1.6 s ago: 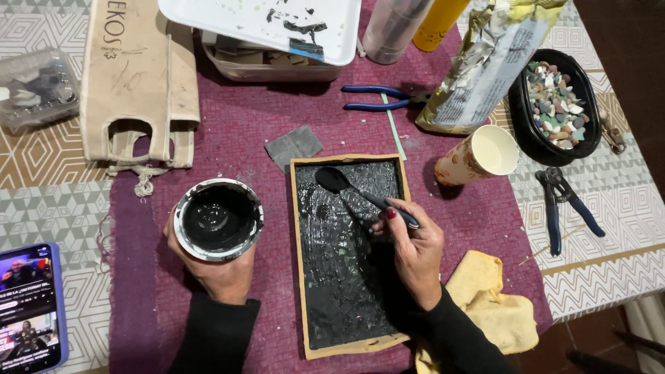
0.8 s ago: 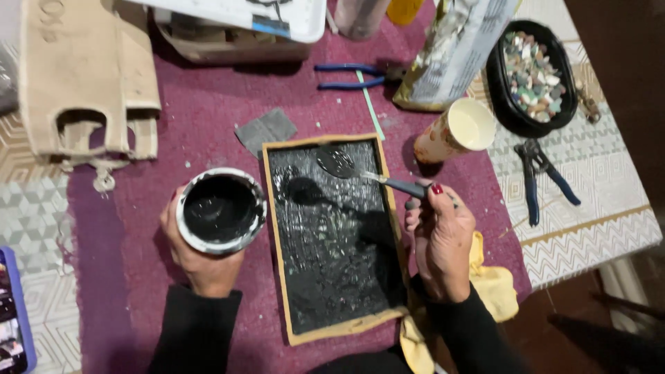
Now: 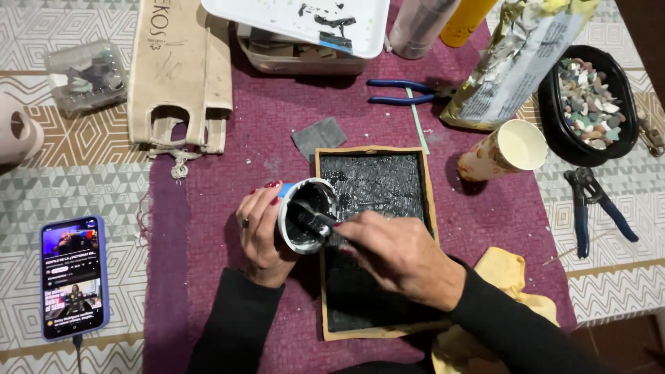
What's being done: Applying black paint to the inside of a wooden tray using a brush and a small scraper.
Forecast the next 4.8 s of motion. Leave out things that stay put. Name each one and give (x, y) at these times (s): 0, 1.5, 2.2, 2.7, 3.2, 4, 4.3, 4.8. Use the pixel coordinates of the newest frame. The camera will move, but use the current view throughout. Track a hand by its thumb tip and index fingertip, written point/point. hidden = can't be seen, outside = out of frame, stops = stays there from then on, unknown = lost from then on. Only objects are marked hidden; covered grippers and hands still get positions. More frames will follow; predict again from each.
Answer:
white plastic tub of black paint: (306, 216) (238, 190) (239, 187) (236, 185) (237, 187) (240, 187) (242, 189) (251, 196)
spoon with dark blue handle: (324, 228) (457, 305) (455, 315) (448, 314) (438, 313) (449, 309) (456, 309) (461, 314)
left hand: (314, 207)/(279, 202) (269, 209)/(212, 206) (275, 206)/(214, 198) (273, 205)/(207, 204) (273, 207)/(207, 198) (273, 206)/(212, 196) (273, 199)/(217, 205) (287, 208)/(225, 200)
right hand: (349, 248)/(339, 230) (507, 329)/(495, 313) (504, 339)/(491, 325) (498, 336)/(484, 321) (486, 337)/(474, 320) (501, 339)/(489, 322) (502, 340)/(492, 323) (504, 354)/(499, 335)

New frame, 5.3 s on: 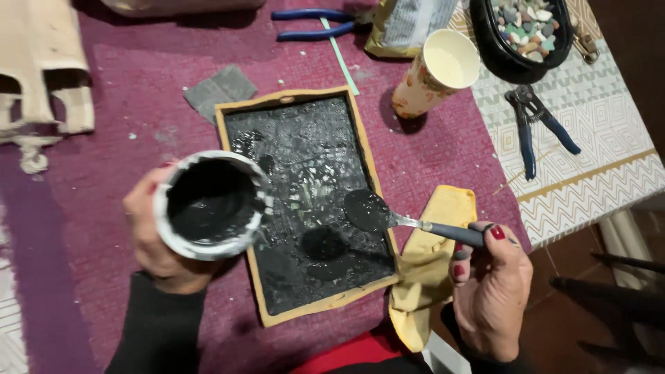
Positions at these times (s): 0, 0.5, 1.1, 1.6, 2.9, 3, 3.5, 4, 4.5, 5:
white plastic tub of black paint: (211, 205) (260, 217) (270, 228) (261, 215) (107, 175) (110, 175) (109, 178) (110, 178) (112, 180) (116, 181)
spoon with dark blue handle: (424, 225) (326, 230) (281, 231) (326, 225) (402, 265) (403, 264) (403, 263) stops
left hand: (218, 194)/(176, 171) (245, 221)/(220, 190) (248, 226)/(248, 203) (237, 215)/(228, 203) (180, 192)/(39, 189) (182, 190)/(43, 187) (180, 193)/(45, 187) (183, 195)/(45, 188) (184, 192)/(47, 192) (186, 197)/(49, 191)
right hand: (498, 230)/(477, 227) (370, 260)/(358, 228) (321, 267)/(300, 246) (376, 216)/(355, 213) (439, 300)/(436, 284) (438, 298)/(434, 281) (435, 300)/(434, 283) (434, 295)/(431, 278) (428, 290)/(426, 271) (435, 287)/(430, 270)

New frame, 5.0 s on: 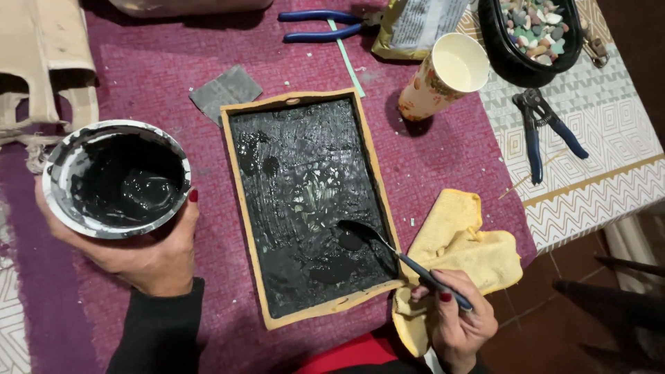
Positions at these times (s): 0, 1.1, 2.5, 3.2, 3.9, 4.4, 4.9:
white plastic tub of black paint: (116, 180) (276, 243) (166, 178) (149, 171) (153, 169) (203, 176) (180, 143)
spoon with dark blue handle: (405, 260) (301, 246) (404, 260) (390, 277) (409, 267) (438, 243) (228, 141)
left hand: (187, 196)/(48, 190) (256, 243)/(250, 222) (180, 159)/(81, 191) (176, 177)/(84, 193) (186, 174)/(84, 188) (211, 186)/(145, 166) (213, 169)/(106, 144)
right hand: (440, 290)/(434, 272) (347, 306)/(309, 287) (457, 261)/(440, 248) (432, 292)/(420, 276) (455, 280)/(443, 266) (502, 257)/(495, 243) (256, 133)/(235, 98)

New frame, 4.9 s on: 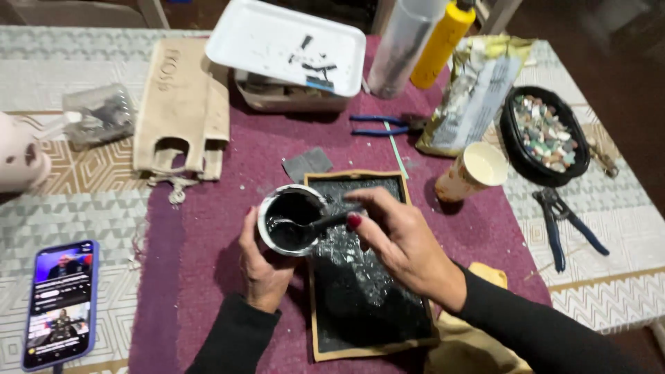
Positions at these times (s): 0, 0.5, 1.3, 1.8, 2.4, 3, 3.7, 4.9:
white plastic tub of black paint: (292, 220) (263, 216) (264, 223) (257, 228) (263, 217) stops
spoon with dark blue handle: (320, 223) (283, 198) stops
small blue scraper card: (320, 83) (328, 103) (321, 102) (342, 155) (377, 298) (366, 295) (351, 290) (374, 307)
left hand: (300, 241)/(250, 215) (284, 239)/(220, 214) (289, 244)/(217, 219) (285, 249)/(213, 224) (292, 266)/(250, 270) (298, 260)/(260, 255) (297, 260)/(263, 253) (295, 259)/(262, 250)
right hand: (354, 220)/(345, 199) (345, 114)/(341, 101) (336, 101)/(335, 104) (362, 168)/(355, 162) (401, 326)/(391, 319) (389, 314)/(384, 313) (375, 305)/(367, 303) (397, 326)/(390, 323)

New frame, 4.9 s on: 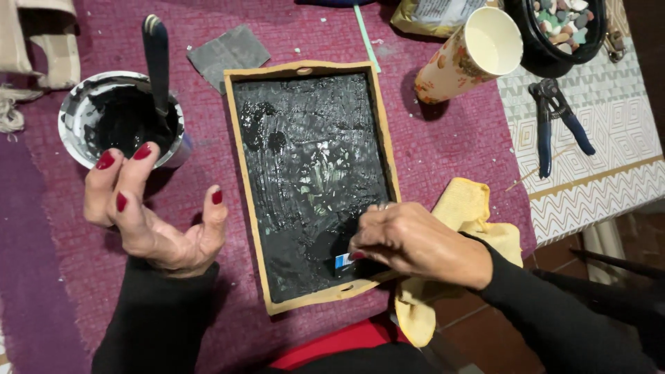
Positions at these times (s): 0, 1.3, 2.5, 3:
small blue scraper card: (344, 262) (359, 186) (365, 196) (317, 254)
left hand: (215, 185)/(127, 193) (213, 184)/(138, 185) (209, 179)/(179, 170) (208, 178)/(184, 167)
right hand: (368, 252)/(359, 249) (384, 182)/(379, 176) (386, 211)/(375, 194) (328, 270)/(324, 258)

